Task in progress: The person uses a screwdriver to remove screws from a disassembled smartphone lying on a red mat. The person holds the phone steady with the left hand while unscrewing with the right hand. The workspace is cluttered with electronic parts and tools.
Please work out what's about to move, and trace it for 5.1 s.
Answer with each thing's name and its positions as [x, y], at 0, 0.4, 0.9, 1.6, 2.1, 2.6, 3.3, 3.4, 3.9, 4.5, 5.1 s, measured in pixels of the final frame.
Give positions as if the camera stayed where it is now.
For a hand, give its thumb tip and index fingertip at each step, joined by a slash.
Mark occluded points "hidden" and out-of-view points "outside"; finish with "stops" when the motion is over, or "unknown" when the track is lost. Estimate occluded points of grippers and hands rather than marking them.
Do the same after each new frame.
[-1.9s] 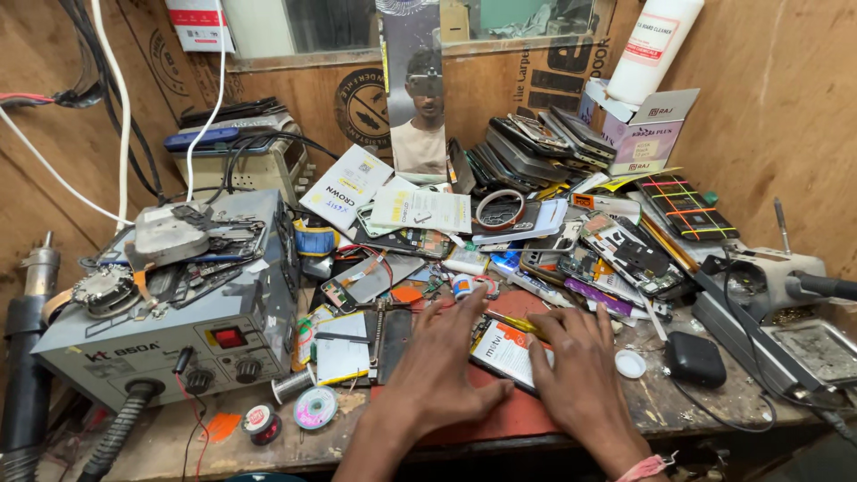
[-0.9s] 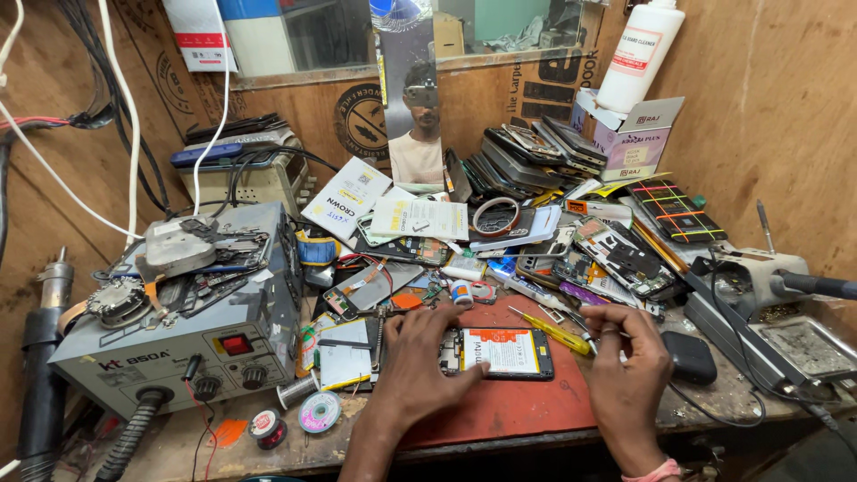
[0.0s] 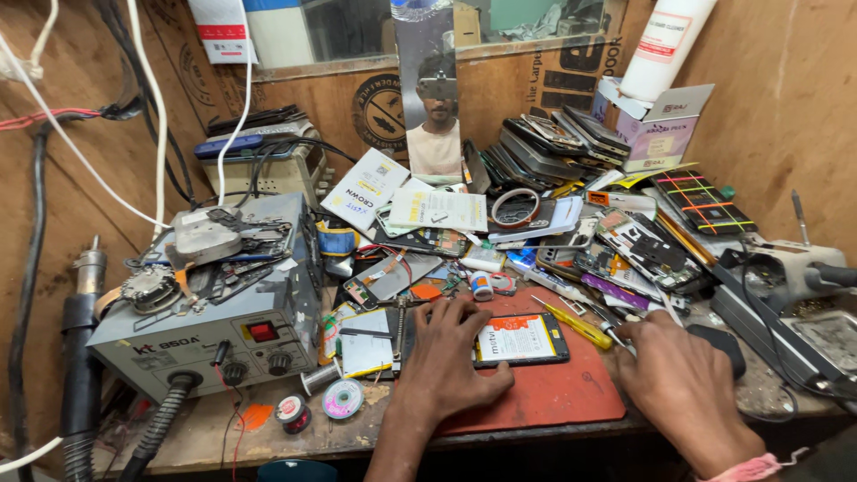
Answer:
silver and black precision screwdriver: [600, 323] [610, 321] [601, 298] [572, 298] [568, 296] [573, 304] [566, 297] [565, 296] [559, 293] [559, 296] [568, 294]
left hand: [503, 372]/[486, 317] [503, 372]/[484, 316] [502, 366]/[487, 307] [520, 369]/[491, 307] [520, 365]/[490, 307] [518, 365]/[487, 305] [368, 309]/[348, 299] [356, 319]/[335, 308] [348, 356]/[320, 339] [333, 343]/[295, 323] [371, 395]/[303, 342]
right hand: [618, 353]/[629, 340] [627, 335]/[639, 325] [600, 269]/[582, 267] [563, 291]/[547, 276] [557, 294]/[572, 261] [579, 290]/[586, 262] [557, 298]/[585, 256] [561, 298]/[588, 257] [557, 292]/[584, 250] [559, 297]/[585, 257] [565, 296]/[593, 256]

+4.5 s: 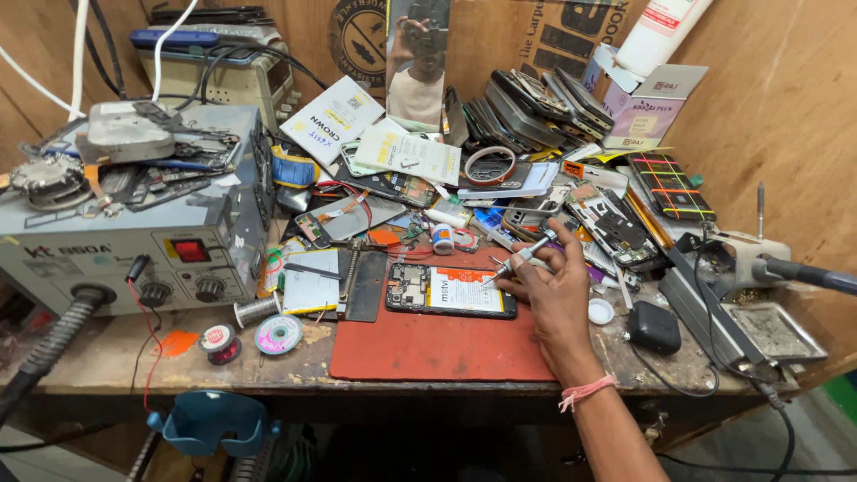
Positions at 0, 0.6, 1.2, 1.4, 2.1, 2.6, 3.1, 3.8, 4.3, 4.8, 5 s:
silver and black precision screwdriver: [520, 256] [527, 256] [544, 249] [540, 246] [545, 241] [544, 242] [529, 240] [532, 236] stops
left hand: [268, 276]/[225, 249] [294, 330]/[206, 256] [487, 313]/[472, 265] [489, 318]/[472, 270] [491, 320]/[472, 269] stops
right hand: [518, 258]/[550, 222] [524, 258]/[558, 221] [540, 254]/[577, 219] [535, 249]/[569, 211] [534, 245]/[567, 200] [535, 245]/[566, 202] [515, 247]/[540, 199] [513, 237]/[537, 195] [512, 237]/[534, 196] [519, 235]/[538, 194] [522, 235]/[541, 191]

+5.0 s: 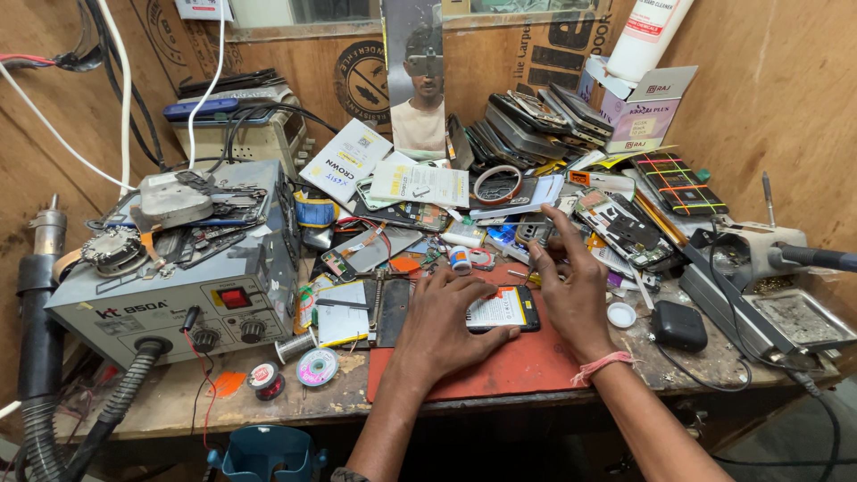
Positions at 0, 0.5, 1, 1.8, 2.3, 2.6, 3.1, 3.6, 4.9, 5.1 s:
right hand: [532, 249]/[544, 206] [520, 256]/[533, 214] [530, 250]/[542, 208] [520, 256]/[532, 216] [528, 252]/[537, 212] [527, 252]/[538, 209] [519, 259]/[537, 211] stops

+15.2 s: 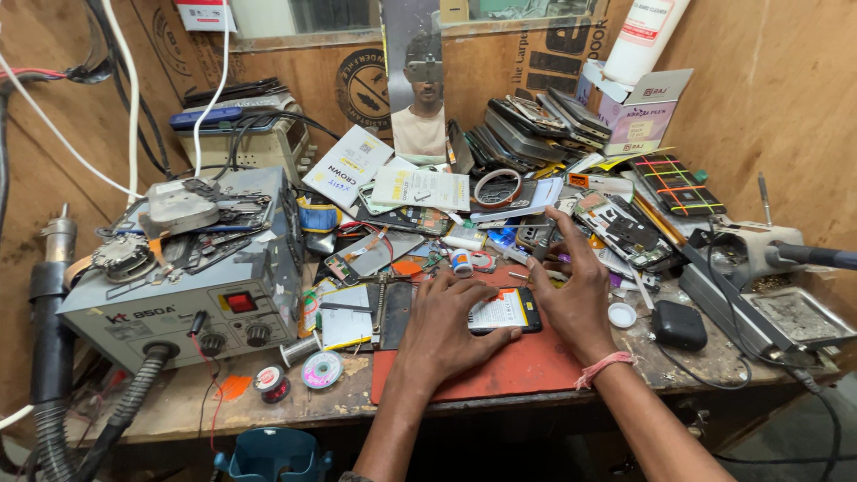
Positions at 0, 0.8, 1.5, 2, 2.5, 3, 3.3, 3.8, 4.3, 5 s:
left hand: [515, 336]/[490, 292] [514, 336]/[492, 293] [509, 339]/[489, 289] [502, 349]/[487, 293] [505, 346]/[488, 291] [508, 342]/[494, 288] [514, 336]/[499, 284] stops

